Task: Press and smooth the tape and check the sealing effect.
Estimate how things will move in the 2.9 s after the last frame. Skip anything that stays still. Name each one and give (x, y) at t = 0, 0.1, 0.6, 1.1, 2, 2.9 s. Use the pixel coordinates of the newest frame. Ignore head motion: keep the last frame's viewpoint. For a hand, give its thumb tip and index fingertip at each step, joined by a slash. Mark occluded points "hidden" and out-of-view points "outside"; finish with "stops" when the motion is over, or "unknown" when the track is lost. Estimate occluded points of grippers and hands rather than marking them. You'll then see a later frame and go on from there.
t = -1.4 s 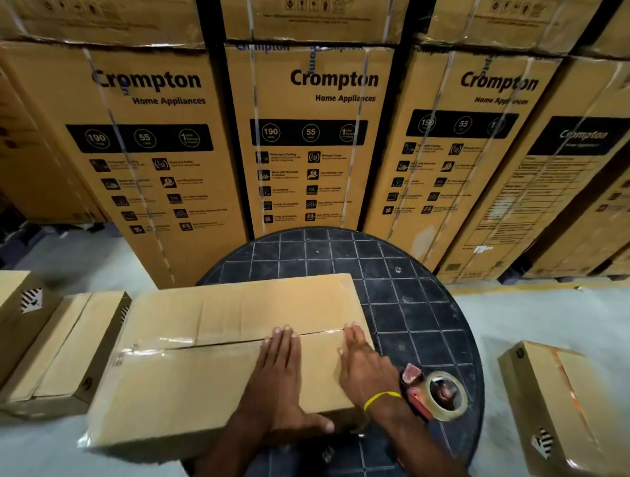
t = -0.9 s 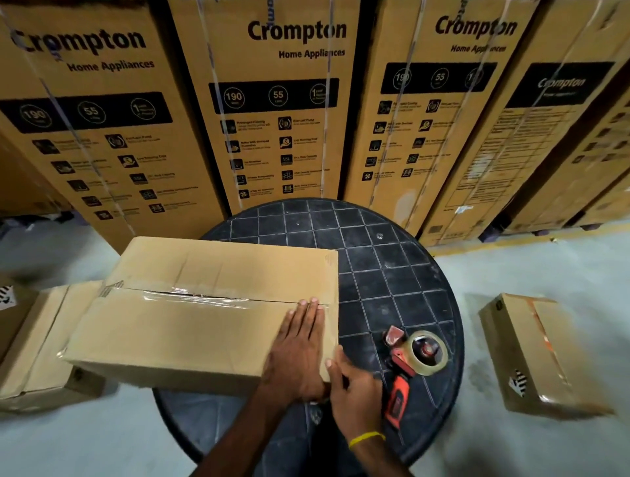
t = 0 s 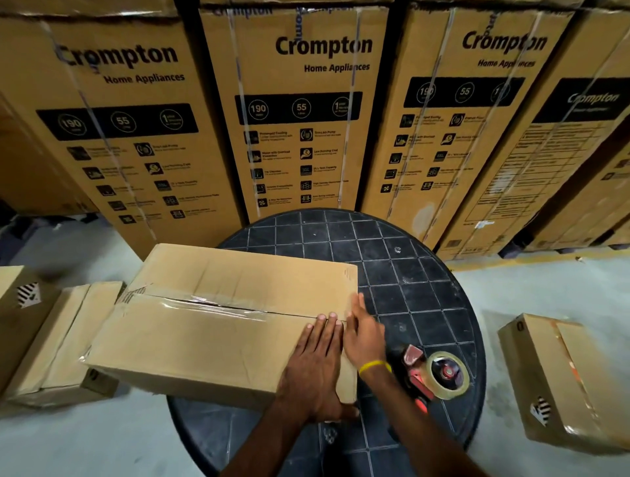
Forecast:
taped brown cardboard box: (226, 321) (226, 321) (226, 321) (226, 321) (268, 312) (291, 325)
left hand: (364, 407)/(338, 321) (365, 405)/(339, 321) (280, 341)/(274, 304) (175, 302)/(167, 278) (192, 315)/(171, 333) (246, 357)/(243, 358)
right hand: (351, 316)/(354, 295) (350, 349)/(352, 322) (304, 342)/(321, 315) (267, 406)/(319, 309) (282, 362)/(310, 344) (348, 337)/(357, 350)

